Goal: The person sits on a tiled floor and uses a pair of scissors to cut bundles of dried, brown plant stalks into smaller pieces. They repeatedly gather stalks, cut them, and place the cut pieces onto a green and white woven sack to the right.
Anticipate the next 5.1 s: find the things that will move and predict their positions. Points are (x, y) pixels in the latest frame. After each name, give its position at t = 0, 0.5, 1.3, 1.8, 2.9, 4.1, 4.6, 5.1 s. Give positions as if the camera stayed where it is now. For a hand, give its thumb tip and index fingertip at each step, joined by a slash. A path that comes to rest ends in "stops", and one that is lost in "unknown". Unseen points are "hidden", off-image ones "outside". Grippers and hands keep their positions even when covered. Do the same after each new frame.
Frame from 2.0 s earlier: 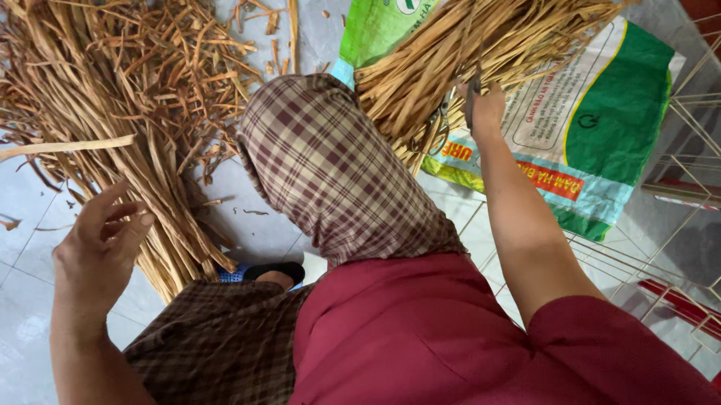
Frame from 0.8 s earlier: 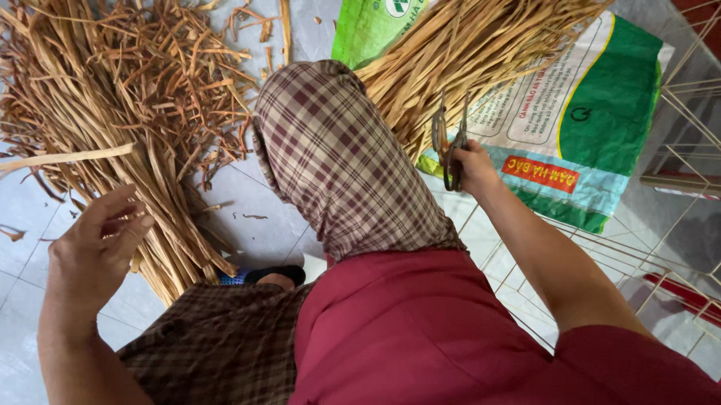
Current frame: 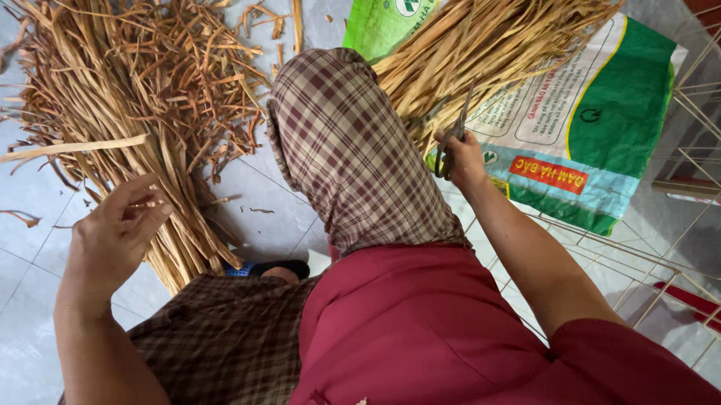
large dark-handled scissors: (455, 133) (446, 128) (480, 125) (483, 109) (519, 102) (506, 189) (529, 21) (164, 84)
silver metal scissors: (426, 118) (426, 118) (429, 130) (431, 138) (496, 100) hidden hidden hidden
left hand: (168, 210)/(152, 179) (179, 214)/(165, 184) (176, 217)/(158, 188) (172, 218)/(154, 190) (423, 111)/(429, 87) (118, 82)/(116, 73) (183, 157)/(149, 147) (178, 153)/(176, 157)
right hand: (446, 137)/(451, 131) (433, 129)/(451, 126) (475, 118)/(476, 115) (463, 121)/(479, 113) (519, 85)/(526, 84) (480, 177)/(493, 183) (423, 16)/(414, 41) (171, 115)/(158, 88)

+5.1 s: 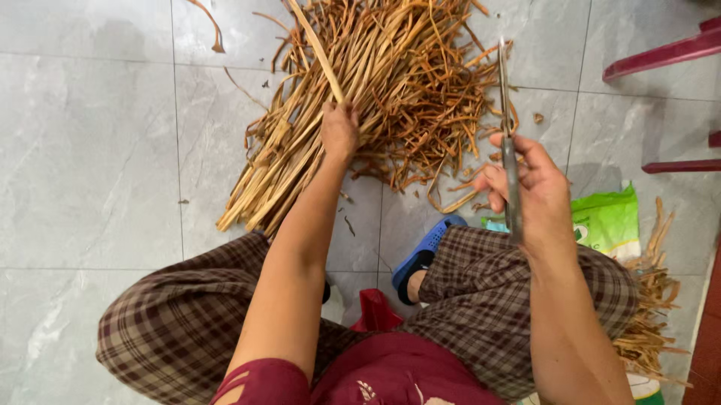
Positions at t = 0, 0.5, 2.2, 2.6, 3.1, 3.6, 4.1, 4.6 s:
large dark-handled scissors: (508, 152) (591, 154) (634, 256) (505, 148) (508, 141) (516, 140) (534, 149) (547, 152)
single pale dried stalk: (317, 51) (581, 163) hidden hidden hidden hidden hidden hidden
bundle of dried brown stalks: hidden hidden hidden (325, 136) (325, 136) (321, 139) (349, 129) (320, 145)
left hand: (361, 114)/(354, 113) (524, 208)/(530, 200) (299, 174)/(295, 173) (305, 180)/(294, 177) (307, 180)/(302, 163) (309, 184)/(293, 175) (343, 171)/(347, 171) (327, 166)/(335, 141)
right hand: (485, 172)/(493, 142) (552, 163)/(589, 144) (638, 173)/(644, 155) (494, 139)/(503, 121) (494, 138)/(505, 118) (502, 140)/(513, 121) (518, 148)/(528, 129) (529, 154)/(541, 132)

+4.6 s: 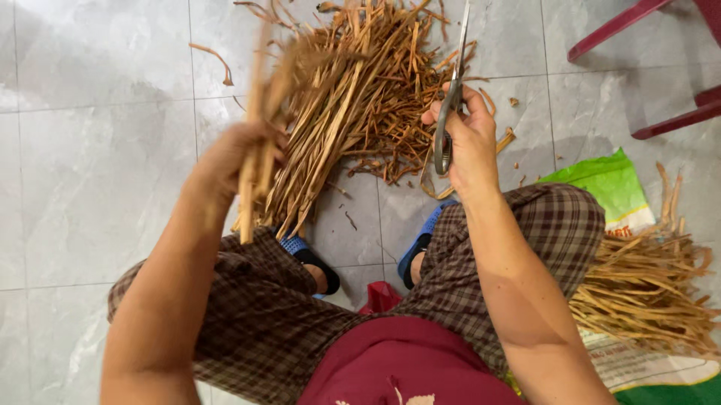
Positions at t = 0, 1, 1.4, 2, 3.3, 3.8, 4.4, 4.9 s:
large dark-handled scissors: (452, 99) (349, 175) (335, 174) (575, 90) (560, 40) (456, 65) (539, 55) (406, 105)
bundle of dried brown stalks: (270, 118) (306, 119) (318, 94) (458, 74) (348, 127) (348, 131) (338, 128) (339, 122)
left hand: (276, 133)/(285, 118) (297, 78)/(322, 81) (320, 80)/(350, 91) (397, 142)/(376, 64) (351, 184)/(373, 166) (350, 184)/(382, 159) (345, 167)/(372, 151) (352, 160)/(372, 142)
right hand: (436, 102)/(444, 85) (325, 228)/(317, 116) (318, 202)/(305, 118) (502, 78)/(547, 23) (481, 91)/(524, 26) (413, 109)/(446, 61) (473, 73)/(526, 42) (390, 123)/(412, 88)

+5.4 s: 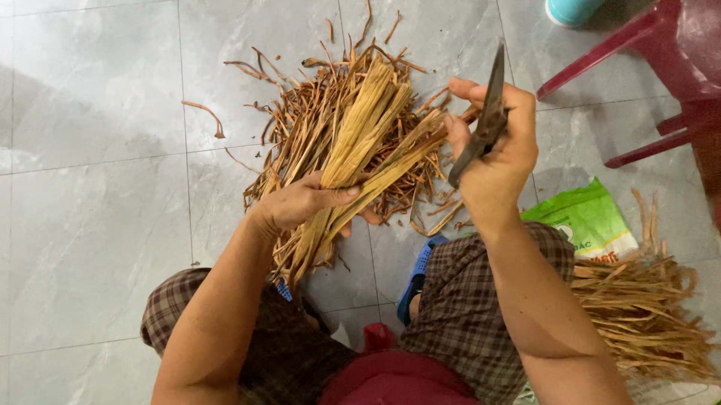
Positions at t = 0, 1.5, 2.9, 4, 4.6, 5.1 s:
large dark-handled scissors: (487, 121) (529, 103) (459, 137) (490, 112) (441, 130) (440, 117)
bundle of dried brown stalks: (351, 163) (320, 136) (298, 131) (319, 145) (332, 145) (348, 154)
left hand: (359, 192)/(376, 192) (340, 168)/(342, 152) (321, 160)/(323, 144) (325, 156)/(343, 154) (347, 159)/(351, 173) (360, 174)/(362, 190)
right hand: (444, 120)/(472, 104) (474, 115)/(496, 79) (431, 159)/(432, 129) (448, 129)/(465, 103) (410, 145)/(421, 114) (413, 140)/(431, 93)

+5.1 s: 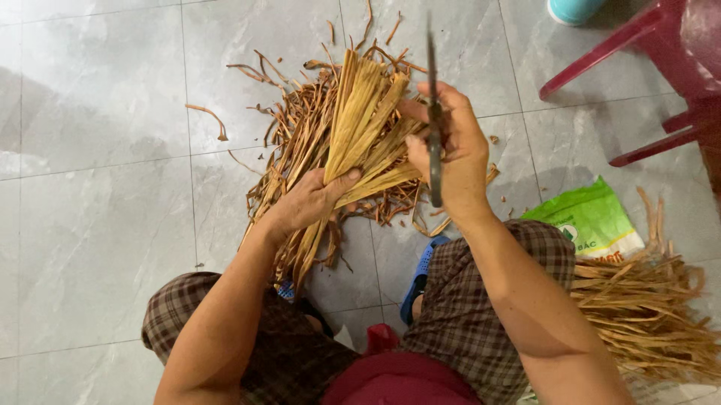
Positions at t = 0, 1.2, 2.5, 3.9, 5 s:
large dark-handled scissors: (434, 115) (502, 96) (482, 105) (437, 111) (418, 142)
bundle of dried brown stalks: (345, 155) (350, 155) (316, 136) (368, 169) (348, 163)
left hand: (357, 175)/(361, 190) (365, 185)/(376, 152) (338, 162)/(337, 159) (381, 218)/(384, 201) (363, 191)/(355, 148)
right hand: (409, 139)/(423, 91) (451, 112)/(476, 85) (450, 114)/(466, 81) (400, 159)/(408, 104) (410, 187)/(410, 115)

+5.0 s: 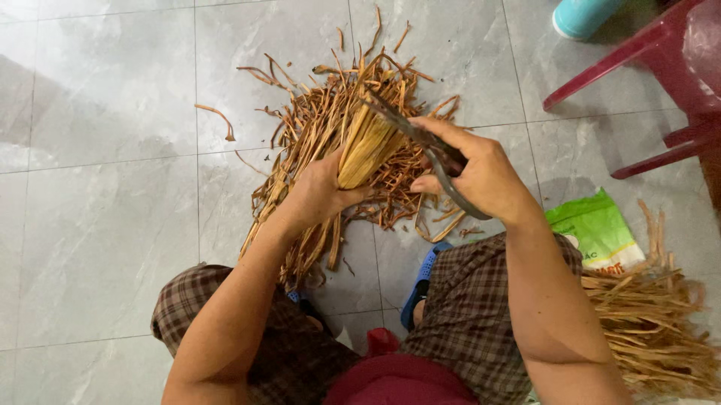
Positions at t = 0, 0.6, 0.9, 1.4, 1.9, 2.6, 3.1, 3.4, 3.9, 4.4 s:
large dark-handled scissors: (426, 144) (416, 148) (447, 131) (401, 140) (396, 144) (550, 140) (422, 209) (376, 228) (346, 255) (471, 140)
bundle of dried brown stalks: (355, 163) (352, 163) (340, 160) (369, 169) (367, 171) (456, 151) (293, 154) (263, 145) (243, 150) (197, 142)
left hand: (369, 192)/(362, 148) (365, 190)/(359, 153) (361, 185)/(362, 161) (379, 196)/(375, 187) (382, 199)/(384, 168) (365, 162)/(425, 178) (230, 70)/(232, 51) (207, 63)/(201, 34) (186, 45)/(205, 38) (142, 47)/(163, 41)
right hand: (416, 189)/(419, 117) (409, 190)/(411, 120) (419, 168)/(425, 108) (363, 196)/(378, 126) (355, 198)/(377, 130) (473, 149)/(518, 101) (381, 214)/(371, 183) (360, 215)/(341, 216) (356, 269)/(329, 231) (449, 178)/(458, 122)

